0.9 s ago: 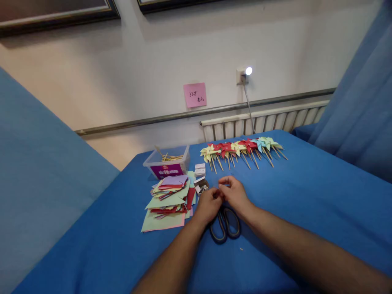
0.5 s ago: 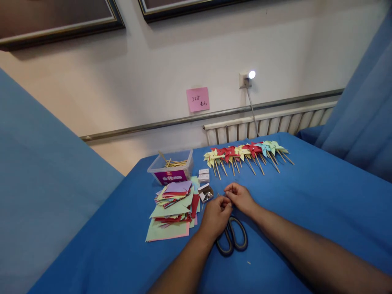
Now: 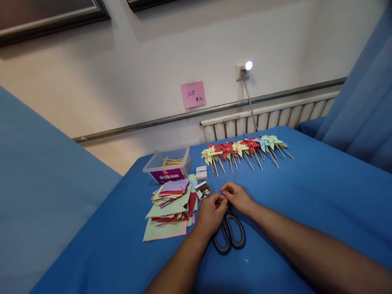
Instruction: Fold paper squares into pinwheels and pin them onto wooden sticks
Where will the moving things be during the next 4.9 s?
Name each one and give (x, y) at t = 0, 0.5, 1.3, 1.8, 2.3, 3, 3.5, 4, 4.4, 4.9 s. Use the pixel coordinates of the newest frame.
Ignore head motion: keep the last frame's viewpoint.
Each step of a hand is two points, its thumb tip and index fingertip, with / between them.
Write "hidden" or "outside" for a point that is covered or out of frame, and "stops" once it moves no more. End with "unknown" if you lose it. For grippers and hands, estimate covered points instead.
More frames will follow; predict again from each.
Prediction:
purple paper square: (175, 186) (175, 186) (178, 185) (179, 185) (176, 183) (187, 172) (226, 189) (220, 189) (217, 189) (216, 192)
left hand: (227, 200)/(228, 205) (189, 183)/(184, 179) (184, 190)/(181, 190) (189, 190)/(182, 189) (181, 189)/(181, 191) (178, 180)/(179, 180) (212, 200)/(221, 194) (215, 192)/(211, 197) (206, 186)/(210, 189) (215, 192)/(215, 188)
right hand: (223, 194)/(221, 192) (222, 198)/(219, 198) (223, 202)/(220, 202) (222, 203)/(220, 203) (222, 203)/(220, 203) (220, 191)/(217, 199) (228, 182)/(221, 182) (225, 188)/(220, 185) (223, 189)/(221, 186) (220, 193)/(222, 201)

